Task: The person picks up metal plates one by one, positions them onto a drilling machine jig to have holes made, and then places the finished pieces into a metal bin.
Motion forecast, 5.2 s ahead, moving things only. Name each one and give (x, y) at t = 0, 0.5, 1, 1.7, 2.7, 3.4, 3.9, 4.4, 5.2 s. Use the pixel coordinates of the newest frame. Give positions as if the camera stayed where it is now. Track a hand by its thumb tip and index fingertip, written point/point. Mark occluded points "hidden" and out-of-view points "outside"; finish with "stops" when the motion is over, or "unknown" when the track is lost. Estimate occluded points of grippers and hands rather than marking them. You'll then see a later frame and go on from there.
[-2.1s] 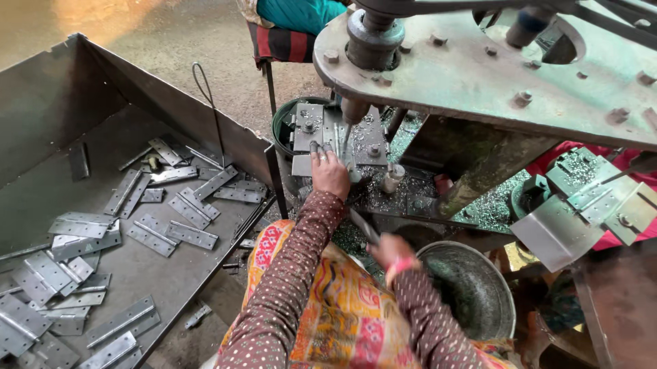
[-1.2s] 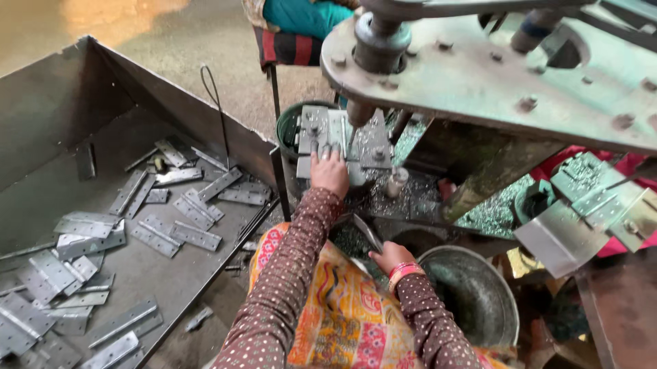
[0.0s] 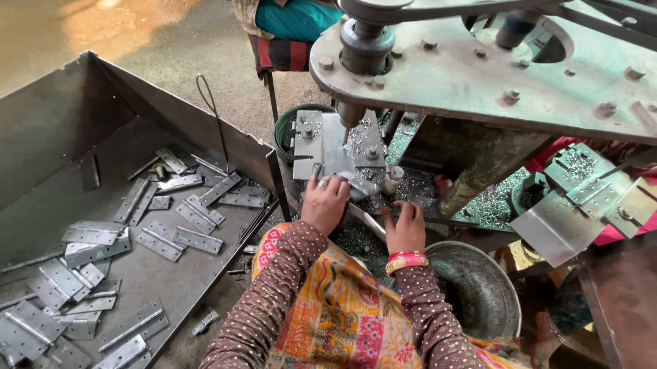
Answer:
metal drill feed lever: (370, 222) (370, 221) (364, 213) (366, 214) (365, 232) (382, 234) (382, 235) (381, 231) (373, 232)
steel hinge plate: (351, 184) (329, 159) (341, 153) (335, 140) (336, 144) (339, 127) stops
steel hinge plate: (197, 241) (197, 241) (197, 241) (197, 241) (197, 241) (197, 241) (189, 247) (188, 257) (305, 162)
left hand: (347, 185)/(342, 184) (332, 170)/(313, 149) (348, 175)/(338, 163) (338, 163)/(333, 160) (332, 172)/(332, 165) (289, 178)/(285, 169) (195, 257)/(193, 250) (188, 276)/(175, 265) (307, 178)/(303, 171)
right hand: (384, 208)/(399, 205) (382, 211)/(394, 211) (373, 220)/(387, 225) (369, 238)/(385, 234) (366, 248)/(383, 248) (380, 250)/(397, 253) (383, 250)/(401, 254) (382, 247)/(399, 251) (375, 251)/(391, 254)

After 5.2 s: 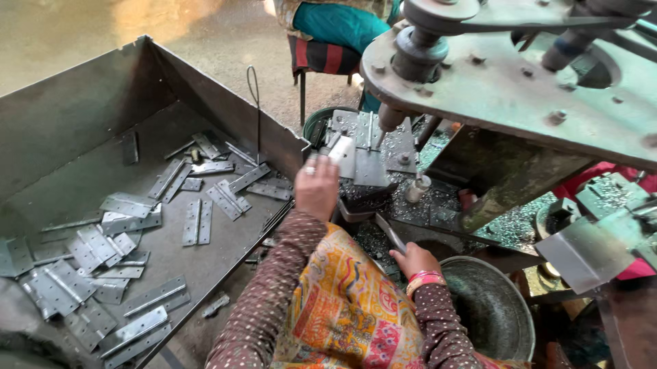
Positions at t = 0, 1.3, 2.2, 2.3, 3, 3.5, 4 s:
metal drill feed lever: (390, 234) (385, 233) (389, 231) (388, 219) (389, 218) (391, 228) (398, 216)
steel hinge plate: (340, 156) (367, 152) (369, 145) (369, 144) (368, 133) (370, 132) (385, 182)
left hand: (333, 174)/(331, 167) (366, 167)/(362, 159) (362, 171)/(360, 164) (364, 168)/(362, 158) (361, 165)/(360, 164) (362, 158)/(361, 157) (372, 190)/(369, 185)
right hand: (392, 252)/(407, 256) (388, 247)/(403, 252) (390, 248)/(404, 250) (393, 239)/(409, 242) (392, 237)/(408, 240) (392, 242)/(408, 252) (408, 201)/(423, 202)

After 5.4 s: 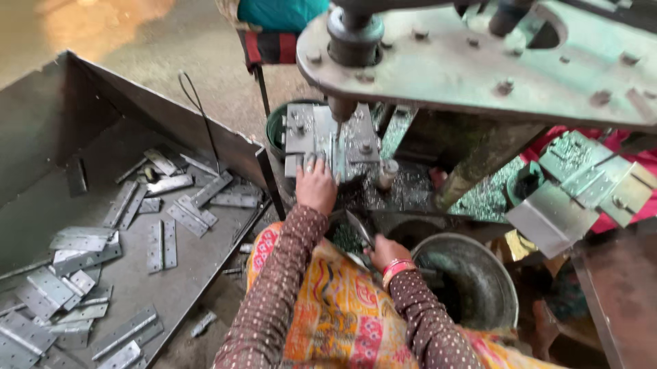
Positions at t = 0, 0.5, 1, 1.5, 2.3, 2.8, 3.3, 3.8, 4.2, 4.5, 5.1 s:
metal drill feed lever: (360, 229) (361, 236) (362, 216) (362, 214) (376, 226) (375, 224) (377, 228) (367, 228) (364, 220) stops
steel hinge plate: (332, 156) (330, 149) (331, 136) (328, 130) stops
steel hinge plate: (162, 246) (162, 246) (162, 246) (162, 246) (158, 241) (185, 258) (189, 266) (259, 171) (319, 178) (327, 163) (329, 164)
left hand: (329, 178)/(324, 171) (330, 169)/(325, 165) (333, 162)/(331, 161) (329, 163)/(327, 157) (182, 231)/(183, 232) (187, 255)/(175, 249) (196, 251)/(191, 248) (256, 167)/(256, 154) (337, 195)/(324, 178) (341, 179)/(330, 169) (345, 181)/(333, 170)
right hand: (365, 252)/(378, 250) (366, 251)/(380, 251) (366, 235)/(382, 234) (367, 235)/(385, 236) (381, 243)/(400, 246) (380, 241)/(399, 243) (380, 243)/(397, 246) (371, 245)/(387, 247) (369, 239)/(386, 238) (368, 237)/(387, 231) (368, 237)/(386, 231)

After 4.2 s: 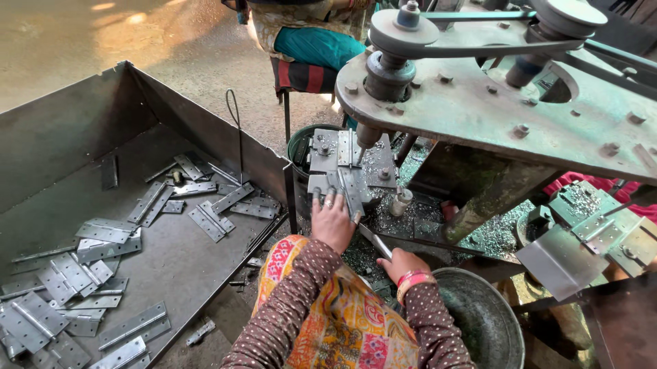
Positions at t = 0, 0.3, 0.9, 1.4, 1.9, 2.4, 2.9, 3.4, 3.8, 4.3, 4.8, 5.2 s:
metal drill feed lever: (375, 241) (376, 237) (373, 237) (372, 252) (379, 240) (374, 250) (373, 231) (373, 243) (372, 258) (377, 240) stops
steel hinge plate: (345, 192) (351, 180) (352, 181) (352, 178) (356, 161) (352, 166) (352, 160) (352, 158) (352, 150) (356, 192) (360, 166) (337, 171)
left hand: (353, 213)/(342, 196) (357, 199)/(348, 189) (361, 201)/(350, 189) (348, 193)/(344, 187) (352, 184)/(348, 179) (349, 189)/(344, 186) (351, 186)/(346, 187) (348, 183)/(346, 179) (347, 174)/(346, 169) (350, 221)/(348, 203) (355, 176)/(349, 177) (340, 188)/(318, 169)
right hand: (379, 259)/(395, 260) (379, 257)/(397, 253) (379, 257)/(395, 254) (375, 271)/(389, 273) (381, 266)/(395, 266) (378, 269)/(390, 270) (377, 252)/(395, 256) (378, 261)/(392, 260) (373, 267)/(388, 274) (387, 229)/(401, 228) (391, 228)/(400, 234) (389, 230)/(397, 238)

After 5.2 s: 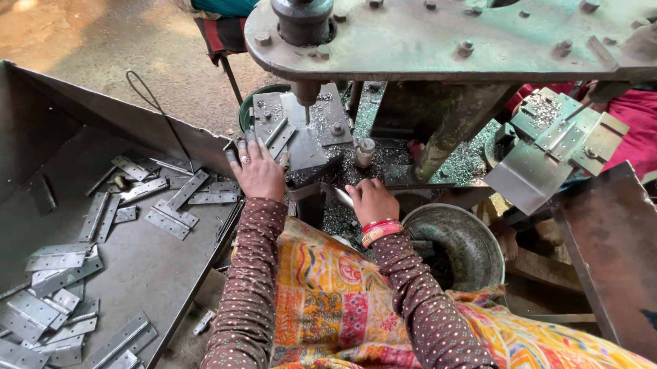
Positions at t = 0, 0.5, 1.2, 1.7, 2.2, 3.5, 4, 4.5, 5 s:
metal drill feed lever: (342, 197) (341, 199) (342, 214) (342, 211) (338, 197) (342, 201) (366, 212) (363, 195) (362, 195)
steel hinge plate: (277, 138) (275, 138) (301, 146) (300, 138) (298, 133) (296, 106) (298, 111) stops
steel hinge plate: (124, 363) (124, 363) (124, 363) (124, 363) (124, 363) (124, 363) (124, 363) outside (175, 278)
steel hinge plate: (121, 341) (121, 341) (121, 341) (121, 341) (121, 341) (121, 341) (121, 341) (121, 341) (125, 283)
left hand: (290, 155)/(262, 139) (280, 153)/(261, 146) (305, 161)/(296, 151) (303, 157)/(299, 156) (301, 159)/(296, 158) (296, 134)/(295, 136) (253, 196)/(248, 189) outside (147, 293)/(149, 294)
right hand: (350, 190)/(361, 194) (348, 191)/(360, 196) (344, 224)/(361, 222) (348, 226)/(360, 220) (348, 219)/(359, 212) (347, 222)/(361, 219) (364, 223)/(381, 222) (377, 208)/(389, 206) (368, 204)/(382, 203)

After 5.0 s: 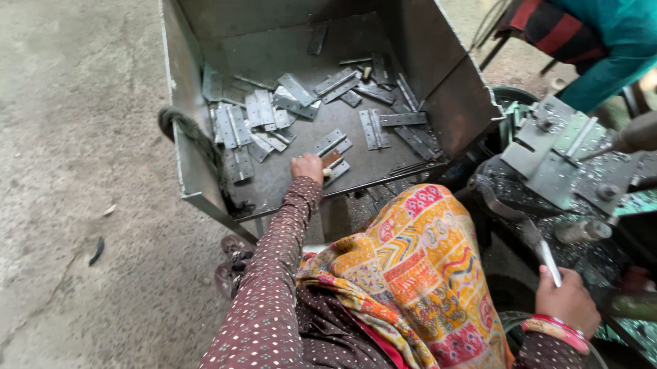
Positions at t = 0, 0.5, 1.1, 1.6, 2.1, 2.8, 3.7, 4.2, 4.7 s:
metal drill feed lever: (544, 253) (538, 254) (525, 245) (528, 245) (501, 255) (494, 257) (518, 238) (512, 244) (530, 235)
steel hinge plate: (333, 168) (356, 163) (527, 155) (543, 164) (540, 170) (543, 158) (560, 143) (568, 132) (555, 175)
steel hinge plate: (330, 145) (360, 147) stops
left hand: (312, 160)/(312, 162) (347, 160)/(344, 159) (532, 176)/(521, 151) (537, 178)/(533, 167) (535, 181)/(531, 171) (527, 180)/(520, 177) (535, 167)/(530, 163) (551, 154)/(544, 149) (541, 200)/(540, 192)
right hand: (544, 266)/(557, 278) (539, 268)/(546, 275) (526, 260)/(535, 263) (526, 261)/(537, 265) (494, 268)/(508, 281) (486, 270)/(498, 282) (509, 254)/(523, 268) (514, 256)/(520, 270) (549, 244)/(553, 257)

